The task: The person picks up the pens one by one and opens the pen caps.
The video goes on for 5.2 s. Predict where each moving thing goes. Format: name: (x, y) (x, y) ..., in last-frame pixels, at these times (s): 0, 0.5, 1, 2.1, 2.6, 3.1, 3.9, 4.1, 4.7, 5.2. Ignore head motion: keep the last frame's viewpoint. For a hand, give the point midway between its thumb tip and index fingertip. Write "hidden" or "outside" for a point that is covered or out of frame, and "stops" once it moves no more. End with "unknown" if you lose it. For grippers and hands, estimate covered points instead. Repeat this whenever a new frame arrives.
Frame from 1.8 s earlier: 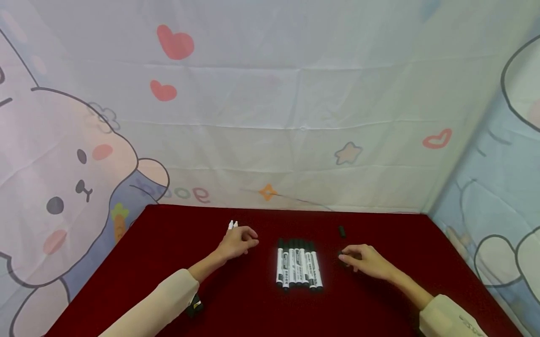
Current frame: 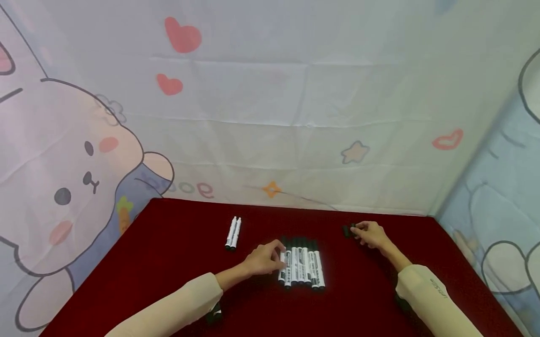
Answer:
white marker pen: (282, 264) (282, 265) (280, 265) (267, 265) (267, 257) (281, 261) (285, 270) (287, 270) (290, 262) (289, 258)
black marker cap: (284, 241) (283, 241) (283, 242) (281, 249) (289, 250) (304, 259) (309, 272) (310, 273) (311, 266) (310, 260)
left hand: (283, 254) (283, 254) (281, 256) (268, 260) (267, 251) (277, 255) (283, 263) (285, 264) (291, 259) (290, 254)
right hand: (347, 225) (346, 225) (346, 226) (343, 238) (338, 244) (321, 249) (308, 266) (306, 269) (304, 264) (305, 258)

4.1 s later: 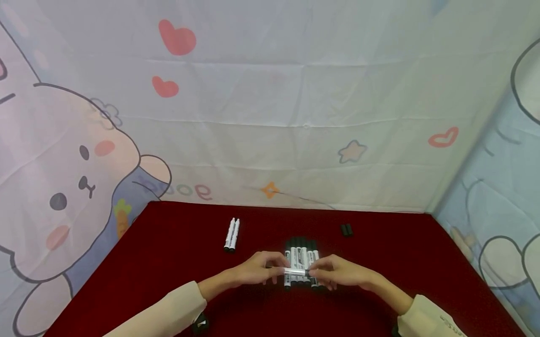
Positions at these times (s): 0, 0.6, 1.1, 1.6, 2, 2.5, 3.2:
white marker pen: (287, 271) (289, 262) (288, 258) (289, 259) (289, 260) (290, 264) hidden
black marker cap: (310, 272) (310, 266) (309, 259) (311, 259) (310, 261) (313, 267) hidden
right hand: (306, 268) (304, 264) (304, 258) (305, 258) (304, 261) (305, 265) unknown

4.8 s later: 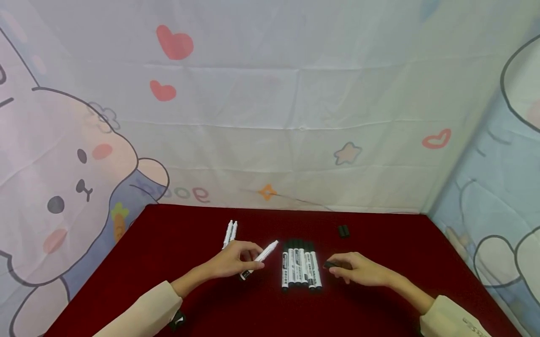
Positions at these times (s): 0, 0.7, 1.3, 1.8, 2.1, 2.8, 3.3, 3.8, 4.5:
white marker pen: (259, 259) (250, 245) (237, 235) (228, 231) (224, 229) (221, 232) stops
black marker cap: (328, 265) (327, 266) (327, 268) (327, 269) (328, 270) (328, 272) stops
left hand: (263, 256) (254, 241) (241, 229) (232, 224) (228, 222) (225, 225) (225, 228) (226, 229) (222, 223)

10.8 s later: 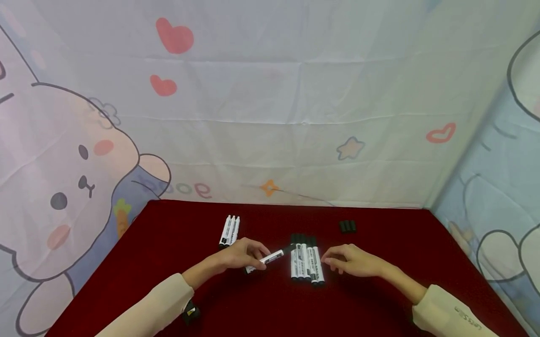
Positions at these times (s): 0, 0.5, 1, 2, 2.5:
white marker pen: (265, 261) (271, 264) (278, 267) (285, 265) (286, 263)
black marker cap: (288, 249) (298, 260) (304, 265) stops
left hand: (266, 256) (270, 261) (278, 263) (288, 265) (290, 262)
right hand: (319, 256) (313, 255) (305, 261) (302, 267) (302, 265)

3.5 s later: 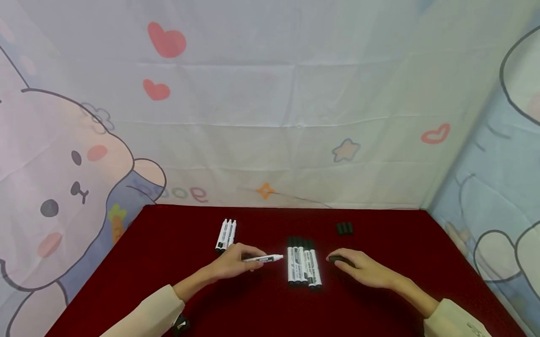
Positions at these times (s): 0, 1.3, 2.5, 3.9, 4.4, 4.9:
white marker pen: (262, 259) (242, 251) (222, 231) (216, 235) stops
black marker cap: (332, 259) (328, 269) (326, 274) stops
left hand: (264, 257) (248, 245) (227, 223) (221, 227) stops
right hand: (325, 254) (322, 264) (321, 269) stops

